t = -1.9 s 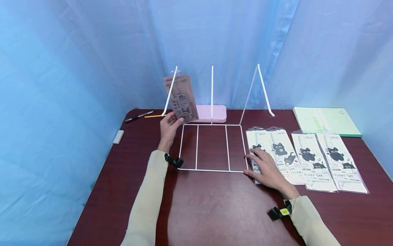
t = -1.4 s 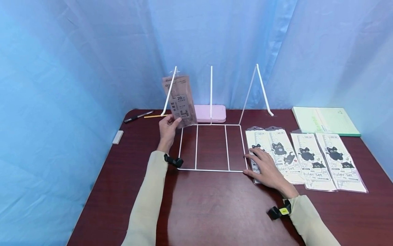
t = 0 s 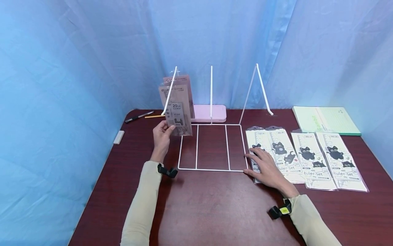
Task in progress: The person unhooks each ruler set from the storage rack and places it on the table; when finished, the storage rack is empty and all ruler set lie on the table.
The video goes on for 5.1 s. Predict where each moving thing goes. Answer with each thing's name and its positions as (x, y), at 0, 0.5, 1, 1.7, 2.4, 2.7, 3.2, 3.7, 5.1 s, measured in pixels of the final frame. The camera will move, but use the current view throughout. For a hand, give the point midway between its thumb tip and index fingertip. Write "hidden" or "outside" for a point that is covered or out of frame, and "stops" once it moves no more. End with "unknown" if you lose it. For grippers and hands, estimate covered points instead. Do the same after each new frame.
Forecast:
grey packaged ruler set: (176, 110) (175, 114) (174, 117) (172, 122) (170, 128) (169, 131) (168, 135) (166, 140) (143, 132)
left hand: (178, 123) (178, 127) (177, 130) (175, 135) (173, 140) (172, 143) (171, 147) (170, 151) (150, 145)

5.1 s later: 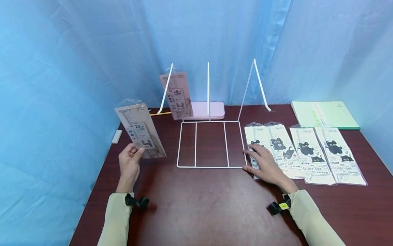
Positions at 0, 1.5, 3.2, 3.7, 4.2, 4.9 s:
grey packaged ruler set: (141, 131) (158, 140) (167, 142) stops
left hand: (148, 144) (155, 145) (159, 135) (168, 124) (174, 114) (181, 108)

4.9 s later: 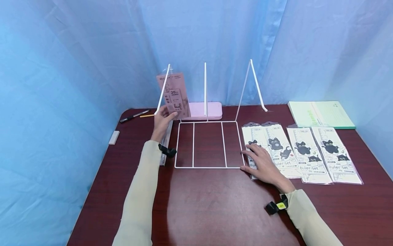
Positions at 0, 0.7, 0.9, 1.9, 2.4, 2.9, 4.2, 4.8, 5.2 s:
pink packaged ruler set: (174, 96) (172, 98) (172, 100) (170, 106) (169, 110) (168, 113) (165, 121) (164, 124) (164, 126)
left hand: (178, 109) (176, 111) (175, 112) (173, 118) (172, 122) (171, 126) (168, 134) (168, 136) (166, 138)

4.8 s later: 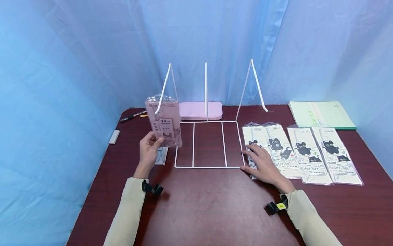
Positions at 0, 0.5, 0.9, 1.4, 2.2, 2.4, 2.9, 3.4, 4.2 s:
pink packaged ruler set: (165, 124) (164, 126) (163, 128) (161, 132) (148, 135) (139, 133) (132, 126) (139, 133) hidden
left hand: (168, 136) (167, 138) (167, 141) (166, 145) (155, 146) (147, 143) (135, 137) (134, 139) unknown

